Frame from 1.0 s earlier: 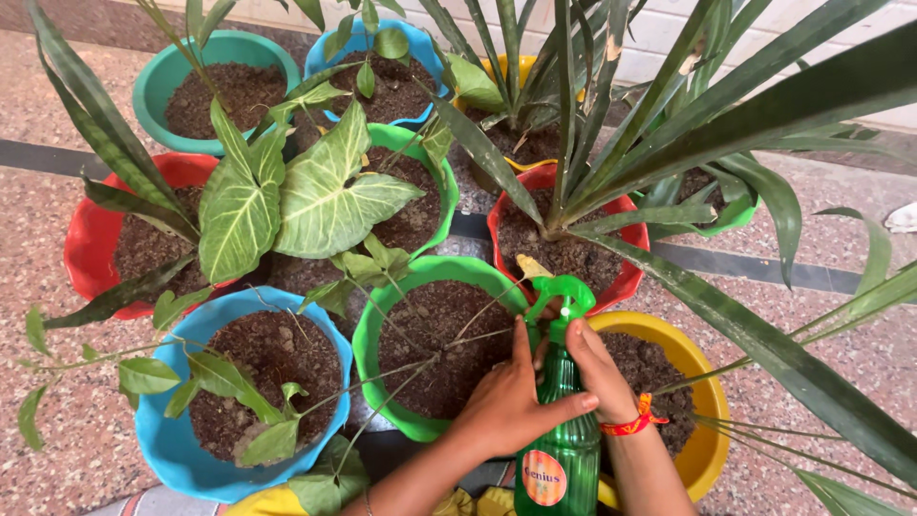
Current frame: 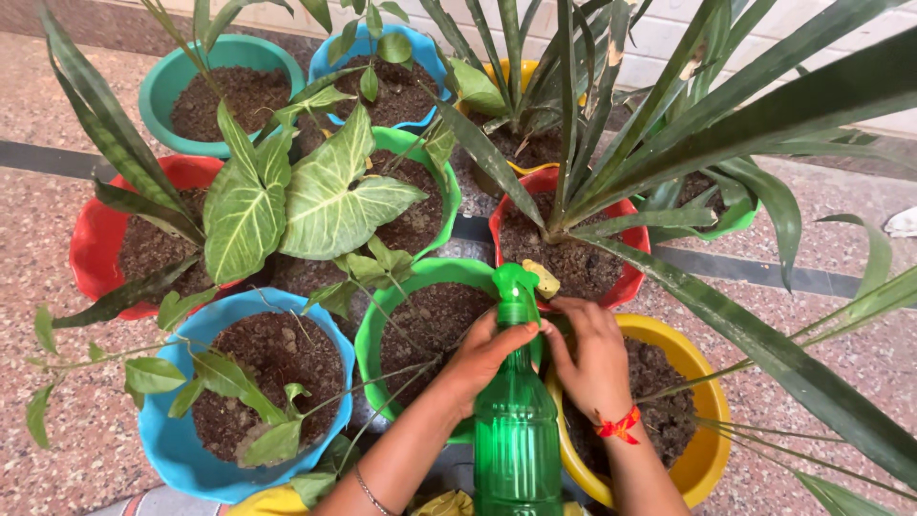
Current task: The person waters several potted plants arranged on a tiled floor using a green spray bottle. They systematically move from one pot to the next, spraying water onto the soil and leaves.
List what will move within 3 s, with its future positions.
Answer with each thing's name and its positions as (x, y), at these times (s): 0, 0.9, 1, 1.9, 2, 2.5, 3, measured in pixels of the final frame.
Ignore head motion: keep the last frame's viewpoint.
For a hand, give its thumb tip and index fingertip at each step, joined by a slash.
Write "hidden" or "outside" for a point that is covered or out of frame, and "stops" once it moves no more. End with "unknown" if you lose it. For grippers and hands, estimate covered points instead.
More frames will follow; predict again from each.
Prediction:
green spray bottle: (516, 404) (530, 409) (534, 409) (538, 398) (536, 397) (526, 397) (526, 396)
left hand: (532, 326)/(534, 317) (562, 346)/(561, 313) (563, 341)/(558, 315) (554, 328)/(551, 303) (554, 330)/(548, 306) (549, 327)/(547, 301) (544, 321)/(540, 305)
right hand: (551, 327)/(557, 304) (566, 339)/(580, 281) (568, 341)/(574, 286) (562, 335)/(571, 291) stops

